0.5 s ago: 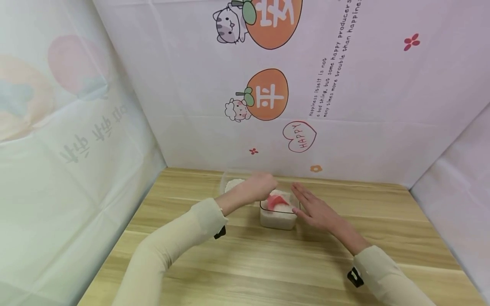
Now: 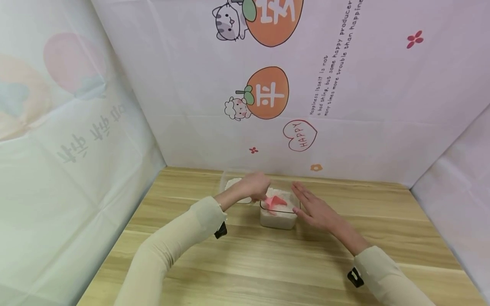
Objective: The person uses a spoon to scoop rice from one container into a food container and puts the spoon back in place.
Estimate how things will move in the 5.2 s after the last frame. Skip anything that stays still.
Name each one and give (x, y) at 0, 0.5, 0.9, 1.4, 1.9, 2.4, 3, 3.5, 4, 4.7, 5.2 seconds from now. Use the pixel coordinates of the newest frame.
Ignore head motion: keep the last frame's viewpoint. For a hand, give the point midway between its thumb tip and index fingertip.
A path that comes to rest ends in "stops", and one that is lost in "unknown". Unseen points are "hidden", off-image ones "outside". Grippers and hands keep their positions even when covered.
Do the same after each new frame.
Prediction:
pink plastic scoop: (274, 201) (274, 203) (270, 201) (266, 198) (260, 192) (251, 188) (235, 183) (223, 180) (218, 178) (223, 177) (223, 178)
left hand: (266, 198) (265, 197) (261, 199) (256, 199) (250, 195) (240, 193) (226, 190) (215, 187) (212, 184) (217, 184) (218, 184)

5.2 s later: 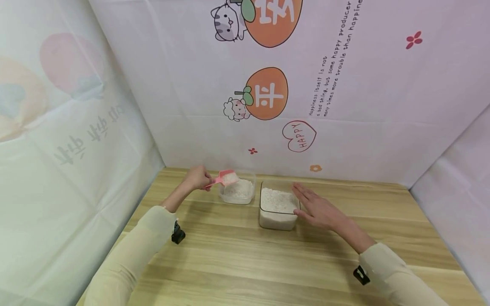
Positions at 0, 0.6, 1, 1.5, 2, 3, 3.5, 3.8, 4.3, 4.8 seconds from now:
pink plastic scoop: (222, 178) (221, 180) (221, 180) (221, 179) (222, 180) (222, 176) (229, 177) (233, 179) (245, 179) (261, 182)
left hand: (217, 185) (215, 186) (215, 185) (216, 184) (215, 184) (213, 180) (221, 182) (227, 182) (237, 183) (249, 184)

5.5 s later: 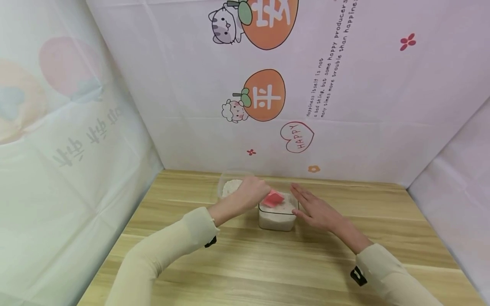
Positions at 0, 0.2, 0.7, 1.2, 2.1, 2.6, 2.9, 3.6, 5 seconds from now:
pink plastic scoop: (273, 199) (274, 201) (274, 204) (274, 205) (264, 199) (259, 194) (256, 193) (236, 185) (217, 183)
left hand: (264, 193) (268, 194) (268, 200) (268, 202) (255, 200) (250, 198) (246, 198) (230, 191) (212, 189)

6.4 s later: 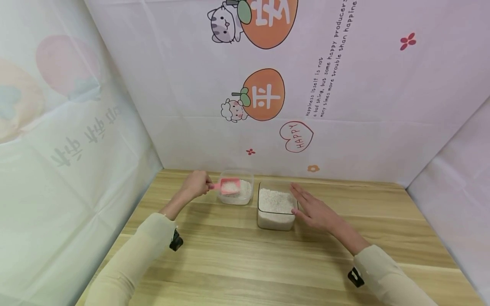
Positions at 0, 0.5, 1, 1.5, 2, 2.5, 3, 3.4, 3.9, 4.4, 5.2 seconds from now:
pink plastic scoop: (224, 186) (225, 185) (224, 185) (223, 183) (221, 183) (218, 183) (219, 179) (236, 175) (260, 180) (274, 196) (268, 202)
left hand: (217, 187) (218, 187) (216, 185) (215, 183) (213, 183) (211, 183) (208, 181) (226, 178) (248, 180) (272, 190) (277, 190)

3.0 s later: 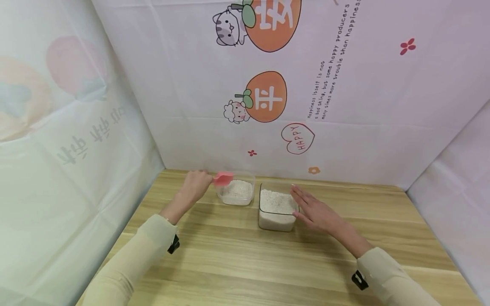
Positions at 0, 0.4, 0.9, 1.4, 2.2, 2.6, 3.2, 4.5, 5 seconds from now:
pink plastic scoop: (221, 179) (238, 175) (262, 180) (276, 197) (270, 202) (268, 202) (266, 205) (261, 194) (252, 189)
left hand: (210, 181) (228, 178) (250, 180) (273, 190) (279, 190) (266, 194) (261, 202) (252, 200) (244, 196)

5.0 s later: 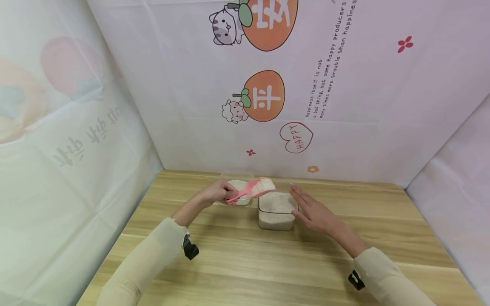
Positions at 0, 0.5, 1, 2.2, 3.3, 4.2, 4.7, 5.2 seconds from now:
pink plastic scoop: (251, 189) (231, 182) (218, 182) (220, 181) (224, 180) (221, 180) (216, 181) (216, 182)
left hand: (242, 196) (225, 191) (212, 191) (216, 187) (221, 187) (215, 185) (208, 183) (208, 181)

